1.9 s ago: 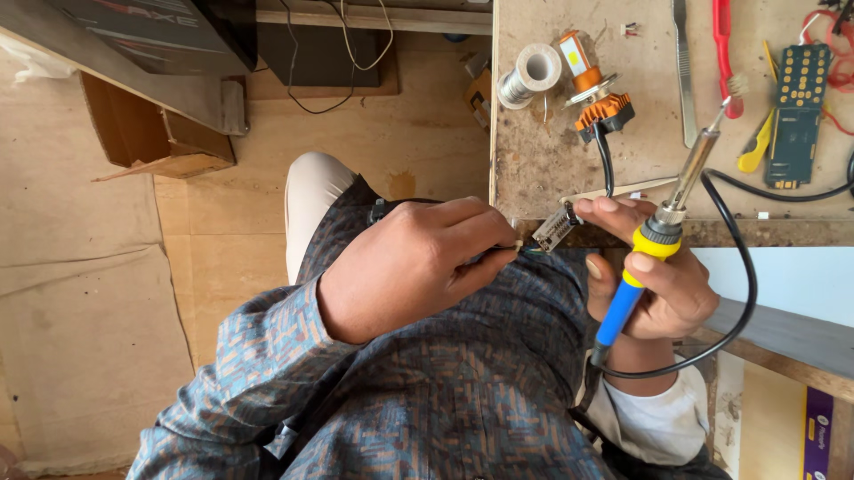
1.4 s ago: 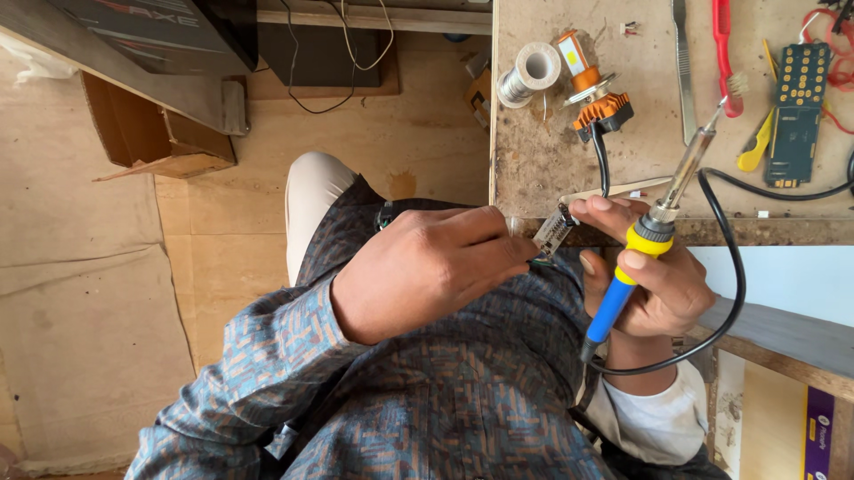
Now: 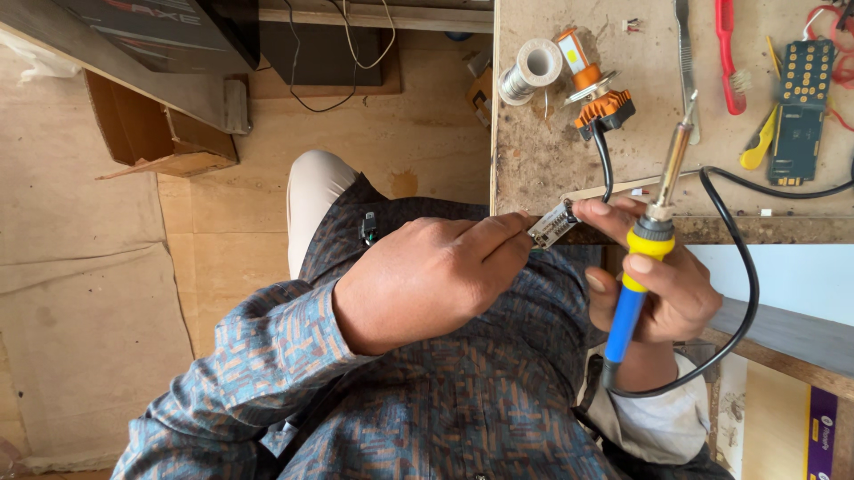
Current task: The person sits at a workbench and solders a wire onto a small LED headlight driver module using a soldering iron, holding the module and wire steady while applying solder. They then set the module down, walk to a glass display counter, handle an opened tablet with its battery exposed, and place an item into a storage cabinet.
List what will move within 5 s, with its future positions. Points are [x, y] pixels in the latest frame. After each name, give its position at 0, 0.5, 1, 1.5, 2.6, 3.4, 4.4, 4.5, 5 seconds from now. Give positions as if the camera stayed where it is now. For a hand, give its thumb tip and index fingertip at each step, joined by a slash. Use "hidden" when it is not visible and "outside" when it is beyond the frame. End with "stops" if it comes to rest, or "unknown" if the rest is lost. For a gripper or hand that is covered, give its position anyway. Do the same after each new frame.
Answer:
blue and yellow soldering iron: [650, 244] [658, 262] [492, 225] outside hidden hidden hidden hidden hidden
small LED driver module: [552, 225] [452, 93] outside hidden hidden hidden hidden hidden hidden
wire with black plug: [370, 227] [166, 121] outside hidden hidden hidden outside outside hidden
left hand: [493, 275]/[510, 243] [371, 176]/[384, 135] outside unknown
right hand: [591, 276]/[634, 259] [628, 331]/[668, 276] [477, 230]/[499, 153] unknown

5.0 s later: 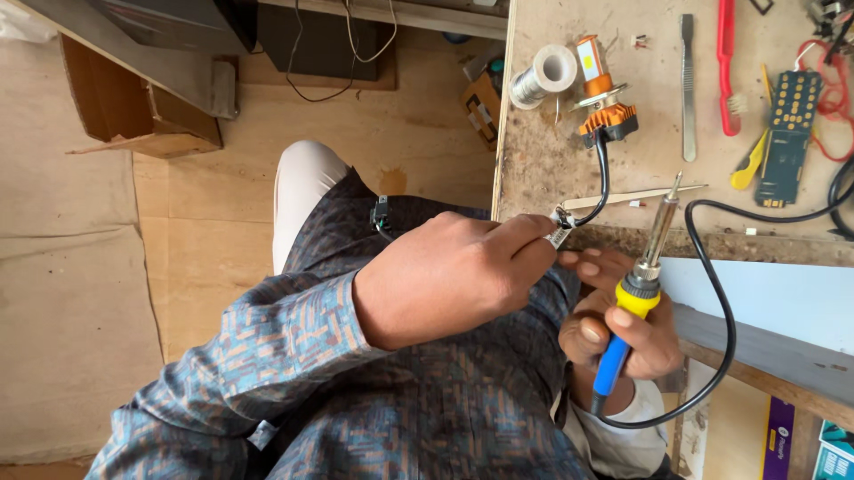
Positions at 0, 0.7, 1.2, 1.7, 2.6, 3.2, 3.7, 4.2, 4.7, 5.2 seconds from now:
blue and yellow soldering iron: [636, 299] [611, 297] [659, 340] [626, 342] [618, 339] [613, 334] [617, 338] [614, 338] [622, 345] [613, 337]
small LED driver module: [560, 227] [568, 240] [565, 244] [569, 241] stops
wire with black plug: [380, 212] [413, 225] [409, 235] [420, 236] [423, 240] [421, 240] stops
left hand: [523, 277]/[526, 257] [529, 279]/[541, 259] [528, 283]/[532, 268] [535, 282]/[540, 264] [540, 289]/[543, 272] [541, 288]/[542, 275] stops
right hand: [588, 321]/[619, 304] [594, 313]/[584, 259] [642, 347]/[663, 319] [643, 377]/[644, 349] [634, 363]/[628, 339] [629, 360]/[624, 337] [631, 361]/[628, 338] [628, 361]/[625, 339] [636, 368]/[633, 348] [622, 357]/[623, 339]

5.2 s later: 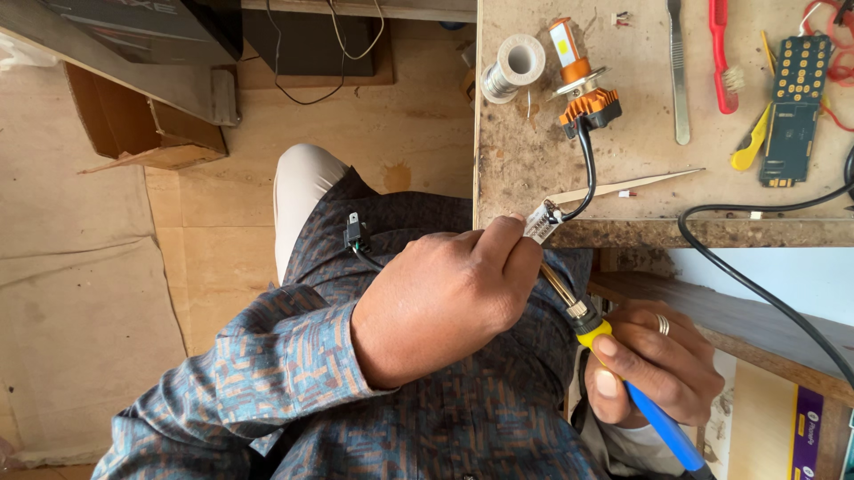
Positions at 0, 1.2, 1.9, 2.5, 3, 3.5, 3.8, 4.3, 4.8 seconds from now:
blue and yellow soldering iron: [595, 335] [594, 339] [596, 340] [601, 344] [670, 372] [672, 334] [654, 249] [626, 222] [623, 229]
wire with black plug: [354, 231] [349, 229] [352, 228] [361, 231] [365, 233] [363, 231] [365, 236] [380, 237] [393, 254]
left hand: [506, 278]/[500, 267] [504, 278]/[498, 268] [506, 275]/[500, 264] [515, 278]/[509, 265] [514, 278]/[509, 268] [516, 275]/[510, 268] [518, 279]/[513, 267] [517, 278]/[518, 253] [518, 287]/[523, 264]
right hand: [607, 358]/[607, 337] [609, 361]/[605, 340] [607, 362]/[605, 343] [616, 368]/[616, 348] [685, 425]/[695, 385] [666, 348]/[674, 309] [571, 264]/[616, 265] [555, 229]/[596, 235] [556, 230]/[588, 239]

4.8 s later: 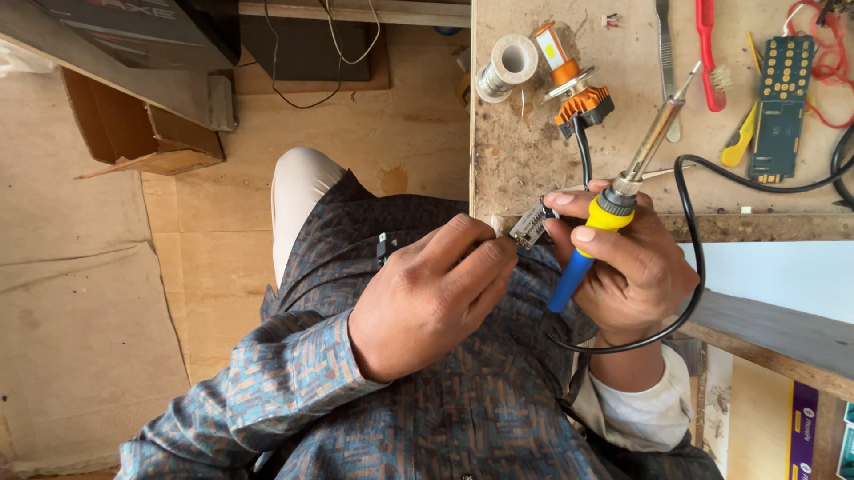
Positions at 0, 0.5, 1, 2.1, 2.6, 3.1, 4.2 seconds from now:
blue and yellow soldering iron: [608, 217] [615, 224] [612, 222] [619, 216] [624, 218] [628, 221] [644, 343]
left hand: [507, 277]/[511, 254] [488, 287]/[512, 248] [477, 300]/[514, 250] [483, 276]/[498, 248] [483, 280]/[491, 259] [489, 285]/[494, 267] [504, 280]/[501, 259]
right hand: [545, 222]/[574, 228] [547, 223]/[576, 233] [547, 225]/[575, 229] [543, 224]/[583, 227] [545, 226]/[592, 228] [552, 233]/[597, 235] [665, 359]/[662, 306]

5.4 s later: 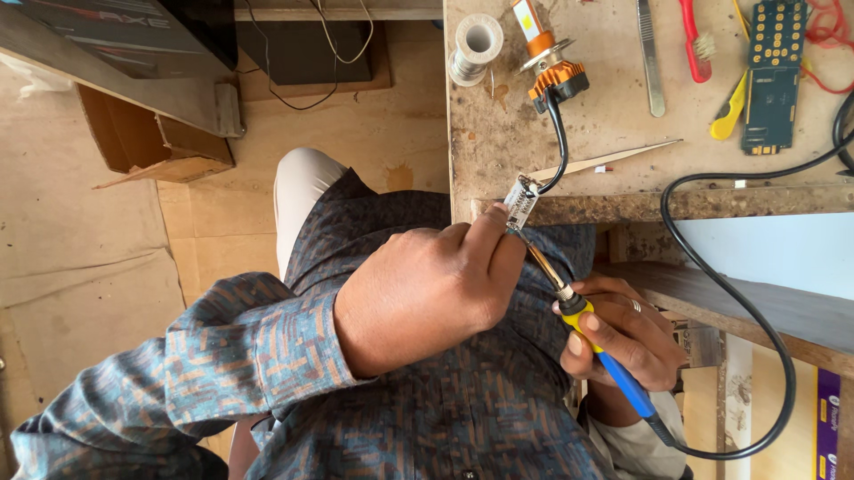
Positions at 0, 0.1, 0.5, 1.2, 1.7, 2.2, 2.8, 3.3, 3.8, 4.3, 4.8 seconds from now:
blue and yellow soldering iron: [578, 315] [578, 315] [581, 316] [584, 317] [586, 316] [594, 319] [595, 317] [601, 317] stops
small LED driver module: [520, 201] [521, 202] [524, 203] [529, 205] [535, 209] [540, 209] [544, 209] [547, 210] stops
left hand: [483, 270]/[484, 246] [484, 271]/[485, 246] [486, 276]/[490, 249] [490, 275]/[492, 251] [490, 268]/[491, 246] [488, 263]/[493, 238] [494, 260]/[503, 238] [495, 258]/[508, 233] [491, 250]/[508, 225] [499, 250]/[508, 225] [501, 253]/[516, 225]
right hand: [578, 330]/[585, 316] [579, 329]/[585, 315] [582, 331]/[589, 316] [585, 331]/[591, 318] [588, 330]/[594, 317] [594, 334]/[600, 318] [595, 333]/[599, 319] [605, 333]/[606, 317] [608, 330]/[608, 320] [607, 332]/[609, 319] [601, 332]/[605, 321]

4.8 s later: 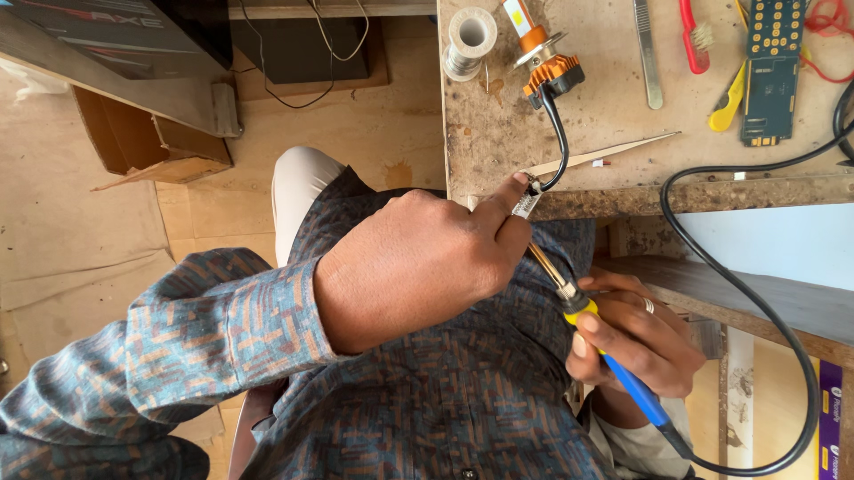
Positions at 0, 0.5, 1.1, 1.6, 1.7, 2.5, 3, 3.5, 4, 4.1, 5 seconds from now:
blue and yellow soldering iron: [582, 312] [580, 311] [582, 311] [616, 325] [622, 329] [601, 319] [587, 312] stops
right hand: [580, 324]/[583, 313] [579, 323]/[581, 311] [582, 324]/[585, 311] [619, 344]/[625, 325] [625, 349]/[635, 330] [606, 340]/[612, 322] [592, 327]/[591, 314] stops

